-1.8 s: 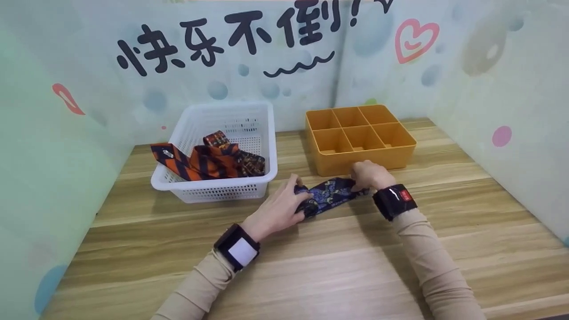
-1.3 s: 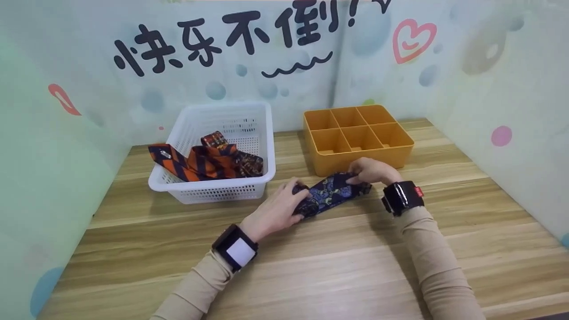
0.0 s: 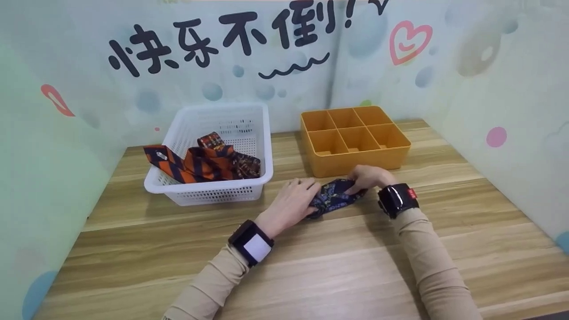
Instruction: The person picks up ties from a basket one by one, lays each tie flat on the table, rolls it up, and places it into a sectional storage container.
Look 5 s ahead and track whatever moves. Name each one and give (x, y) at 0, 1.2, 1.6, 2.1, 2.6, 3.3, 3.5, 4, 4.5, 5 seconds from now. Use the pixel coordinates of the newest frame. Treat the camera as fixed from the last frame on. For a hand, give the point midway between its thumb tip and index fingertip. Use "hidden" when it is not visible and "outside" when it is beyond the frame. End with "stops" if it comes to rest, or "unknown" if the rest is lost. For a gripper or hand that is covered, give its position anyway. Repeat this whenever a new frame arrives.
navy floral tie: (333, 196) (337, 197) (340, 194) (337, 197) (337, 196) (328, 197) (324, 193) (312, 194) (344, 145) (319, 138)
left hand: (318, 195) (329, 191) (334, 192) (331, 188) (336, 191) (319, 180) (313, 177) (305, 171) (319, 161) (322, 167)
right hand: (347, 187) (346, 188) (349, 185) (350, 187) (347, 185) (330, 173) (321, 174) (308, 189) (341, 139) (316, 129)

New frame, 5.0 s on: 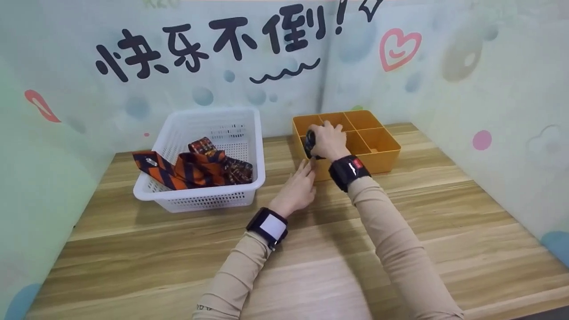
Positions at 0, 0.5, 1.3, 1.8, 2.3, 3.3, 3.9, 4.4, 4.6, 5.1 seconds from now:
orange and navy striped tie: (188, 172) (188, 172) (188, 172) (188, 172) (206, 174) (208, 146) (281, 142) (288, 153) (320, 144) (332, 153)
left hand: (313, 172) (314, 173) (314, 178) (305, 148) (212, 153) (216, 107) (278, 93) (280, 132) (271, 138) (284, 157)
right hand: (308, 134) (306, 143) (315, 142) (321, 155) (312, 154) (300, 158) (307, 134) (340, 122) (375, 108) (390, 108)

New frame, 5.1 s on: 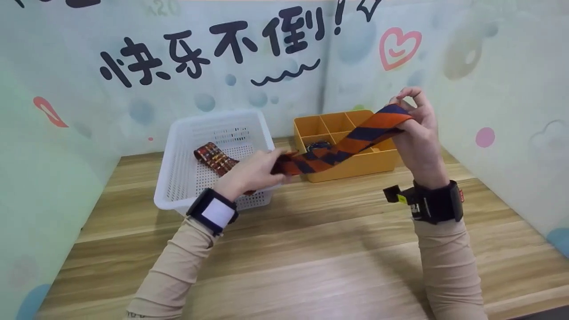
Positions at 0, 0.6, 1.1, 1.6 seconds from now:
orange and navy striped tie: (337, 151) (351, 142) (353, 116) (351, 111)
left hand: (288, 158) (281, 153) (236, 114) (212, 91)
right hand: (394, 103) (421, 107) (487, 93) unknown

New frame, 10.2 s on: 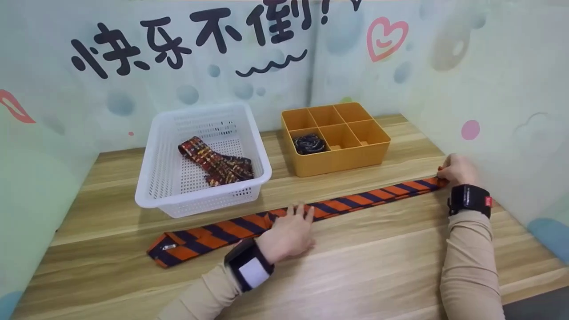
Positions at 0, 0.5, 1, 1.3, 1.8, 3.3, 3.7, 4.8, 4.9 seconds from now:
right hand: (439, 169) (430, 176) (429, 171) (429, 176) (445, 168) (437, 172) (434, 172) (426, 171) (423, 173)

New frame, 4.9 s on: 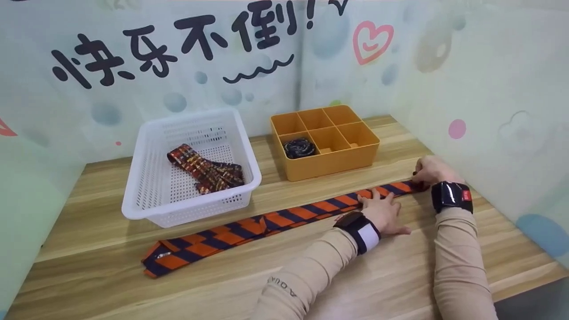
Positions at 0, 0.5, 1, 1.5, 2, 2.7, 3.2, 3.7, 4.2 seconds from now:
orange and navy striped tie: (292, 218) (290, 218) (287, 218) (286, 219) (284, 220) (281, 220) (279, 221) (276, 221) (274, 222)
left hand: (405, 212) (405, 211) (403, 210) (403, 211) (404, 207) (405, 208) (394, 209) (384, 203) (376, 202)
right hand: (411, 174) (413, 179) (402, 181) (402, 179) (392, 183) (391, 180) (389, 181) (382, 181) (383, 182)

